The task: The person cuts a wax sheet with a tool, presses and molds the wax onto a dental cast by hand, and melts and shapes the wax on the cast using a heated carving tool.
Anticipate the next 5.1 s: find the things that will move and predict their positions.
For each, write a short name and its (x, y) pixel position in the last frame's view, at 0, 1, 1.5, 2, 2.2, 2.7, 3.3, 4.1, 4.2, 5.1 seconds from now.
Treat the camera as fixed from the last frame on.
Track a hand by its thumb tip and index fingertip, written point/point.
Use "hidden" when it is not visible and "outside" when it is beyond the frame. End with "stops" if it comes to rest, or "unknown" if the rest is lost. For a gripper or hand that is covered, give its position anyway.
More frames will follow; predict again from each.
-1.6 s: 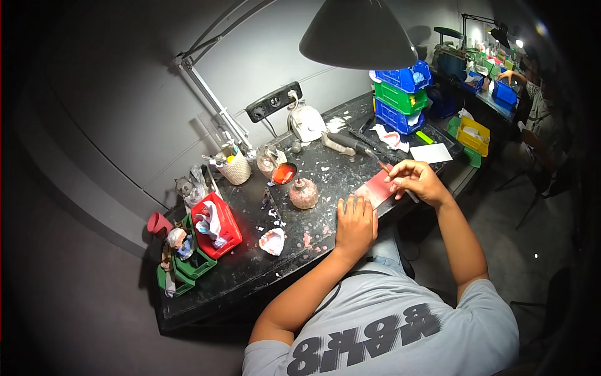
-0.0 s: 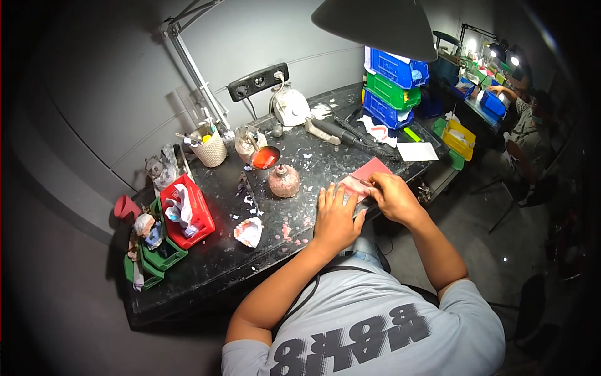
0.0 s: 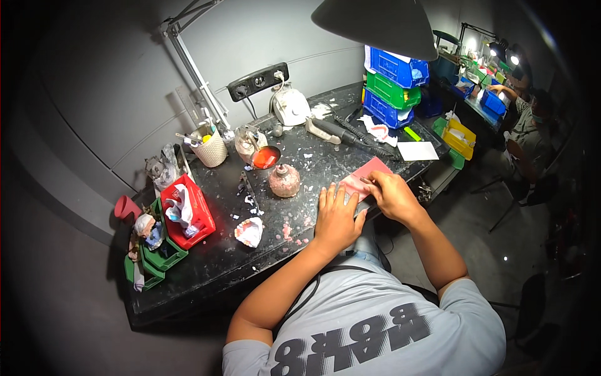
wax carving knife: (367, 181) (356, 185) (355, 184) (355, 185) (356, 187) (361, 193) (364, 196) (368, 201) (368, 202) (385, 184)
left hand: (363, 210)/(356, 190) (363, 211)/(355, 189) (358, 203)/(354, 189) (358, 201)/(353, 190) stops
right hand: (367, 182)/(371, 181) (361, 189)/(358, 185) (359, 188)/(357, 183) (362, 193)/(363, 191) (365, 195)/(365, 193) (373, 199)/(372, 199) (374, 206)/(370, 200) (378, 210)/(374, 206) (379, 210)/(375, 209) (378, 182)/(391, 171)

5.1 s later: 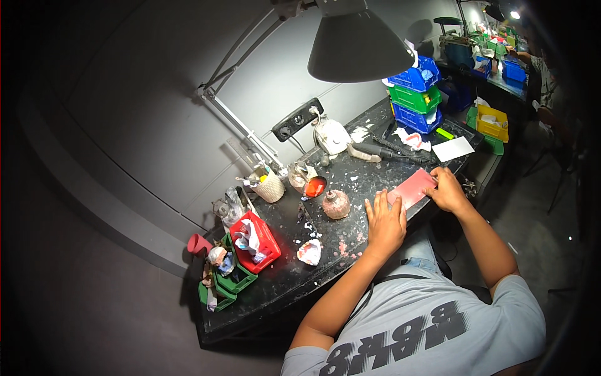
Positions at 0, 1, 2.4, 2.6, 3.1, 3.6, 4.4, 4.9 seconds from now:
pink wax sheet: (416, 186) (419, 180) (410, 193) stops
narrow pink wax strip: hidden (402, 206) (399, 210) (395, 210) (385, 209) (375, 210) (382, 222) (396, 200)
wax carving knife: (429, 189) (422, 166) (419, 177) (408, 187) (403, 188) (416, 180) stops
left hand: (403, 209)/(398, 194) (402, 208)/(394, 189) (399, 209)/(391, 197) (400, 210)/(392, 201) (382, 195)/(379, 197) (364, 197)/(364, 202) (373, 221)/(375, 225) (345, 216)/(349, 212)
right hand: (423, 188)/(433, 175) (427, 171)/(425, 167) (419, 179)/(424, 178) (409, 189)/(408, 177) (402, 193)/(404, 182) (382, 216)/(378, 214) (391, 218)/(390, 217) (408, 192)/(407, 192)

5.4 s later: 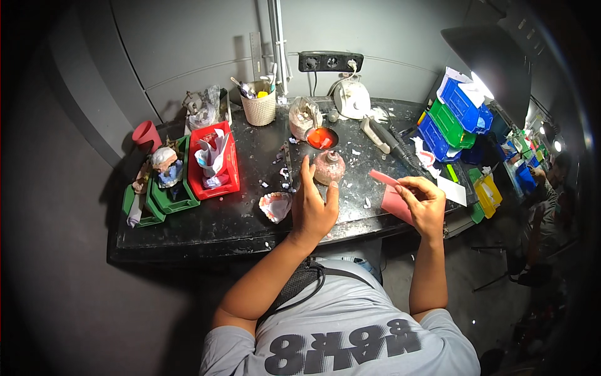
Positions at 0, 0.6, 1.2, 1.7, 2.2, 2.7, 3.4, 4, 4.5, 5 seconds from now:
narrow pink wax strip: (384, 179) (349, 152) (344, 149) (363, 191) (343, 184) (364, 153) (347, 148) (354, 149) (358, 150) (353, 148)
left hand: (330, 182)/(304, 154) (334, 184)/(306, 153) (336, 185)/(307, 153) (339, 187)/(335, 162) (337, 180)/(336, 178) (368, 196)/(372, 193) (369, 209)/(365, 210) (372, 208)/(370, 207) stops
right hand: (398, 184)/(400, 179) (365, 157)/(368, 153) (362, 153)/(364, 149) (372, 174)/(366, 170) (347, 194)/(351, 179) (376, 160)/(378, 153) (354, 155)/(355, 145) (367, 154)/(368, 146) (372, 155)/(373, 147) (366, 151)/(367, 143)

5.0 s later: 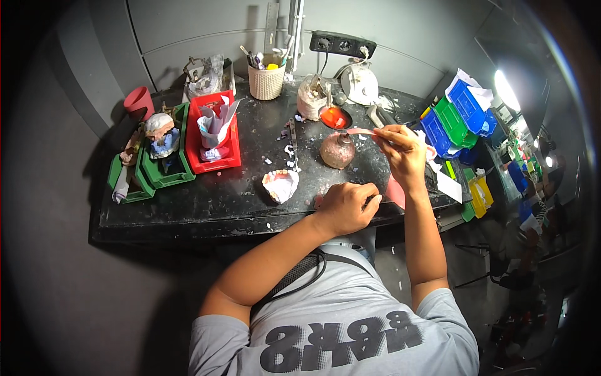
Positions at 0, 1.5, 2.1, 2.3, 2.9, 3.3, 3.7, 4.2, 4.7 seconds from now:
narrow pink wax strip: (362, 133) (363, 167) (363, 153) (364, 143) (349, 130) (349, 131) (377, 158) (374, 173) (377, 190)
white dental cast with pink wax: (281, 185) (281, 185) (281, 185) (281, 185) (281, 185) (281, 185) (281, 185) (275, 181) (305, 201)
left hand: (379, 196)/(374, 196) (351, 159)/(354, 171) (338, 152)/(348, 165) (338, 152)/(349, 165) (343, 154)/(352, 166) (346, 156)/(354, 166) (298, 165)/(295, 165) (282, 190)/(263, 161) (294, 223)/(310, 170)
right hand: (375, 137)/(376, 129) (373, 172)/(370, 161) (377, 164)/(379, 153) (375, 153)/(378, 144) (356, 132)/(358, 128) (362, 134)/(363, 132) (395, 157)/(389, 158) (393, 170)/(387, 173) (396, 188)/(391, 188)

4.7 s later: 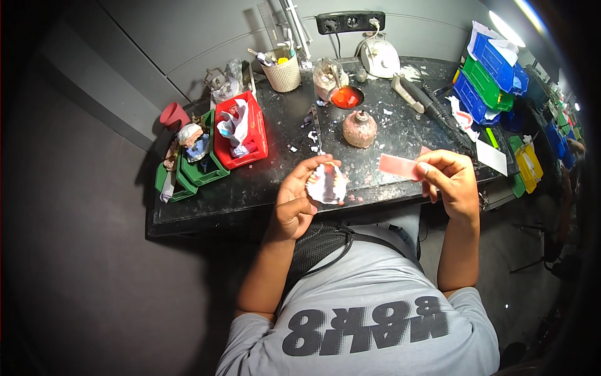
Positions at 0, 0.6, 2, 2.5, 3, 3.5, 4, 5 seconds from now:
narrow pink wax strip: (399, 166) (360, 199) (366, 195) (370, 197) (365, 206) (368, 217) (365, 220) (366, 234)
white dental cast with pink wax: (327, 184) (356, 205) (366, 204) (368, 206) (360, 214) (361, 221) (360, 226) (360, 237)
left hand: (313, 206)/(329, 154) (350, 206)/(360, 176) (357, 201)/(365, 177) (356, 203)/(367, 179) (353, 197)/(362, 183) (359, 206)/(363, 181) (361, 208)/(372, 189) (366, 218)/(379, 201)
right hand: (419, 163)/(414, 163) (375, 190)/(373, 188) (364, 195)/(378, 193) (368, 193)/(380, 193) (378, 226)/(380, 193) (374, 225)/(368, 212) (377, 241)/(366, 226) (380, 243)/(367, 241)

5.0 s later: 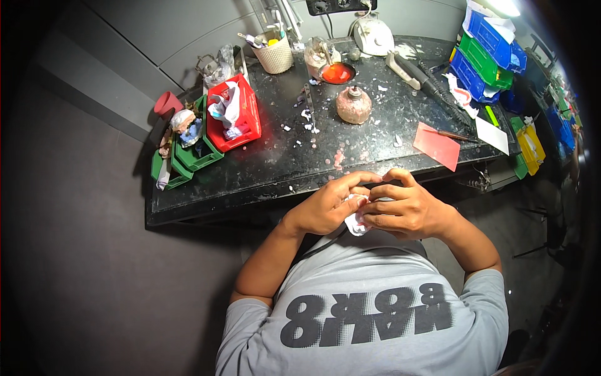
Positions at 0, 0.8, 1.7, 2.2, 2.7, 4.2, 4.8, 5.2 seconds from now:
narrow pink wax strip: (363, 211) (366, 215) (369, 188) (368, 201) (367, 200) (369, 205) (377, 237) (382, 260)
white dental cast with pink wax: (358, 215) (360, 217) (364, 183) (365, 191) (363, 188) (367, 194) (373, 248) (382, 260)
left hand: (363, 195)/(377, 178) (367, 200)/(381, 182) (348, 176)/(367, 162) (346, 180)/(372, 169) (357, 184)/(368, 168) (363, 191)/(370, 175) (370, 270)/(373, 242) (369, 277)/(375, 259)
right hand: (379, 221)/(365, 219) (378, 226)/(368, 218) (381, 207)/(381, 174) (376, 210)/(378, 198) (373, 209)/(375, 194) (389, 217)/(371, 208) (381, 263)/(377, 246) (403, 249)/(390, 247)

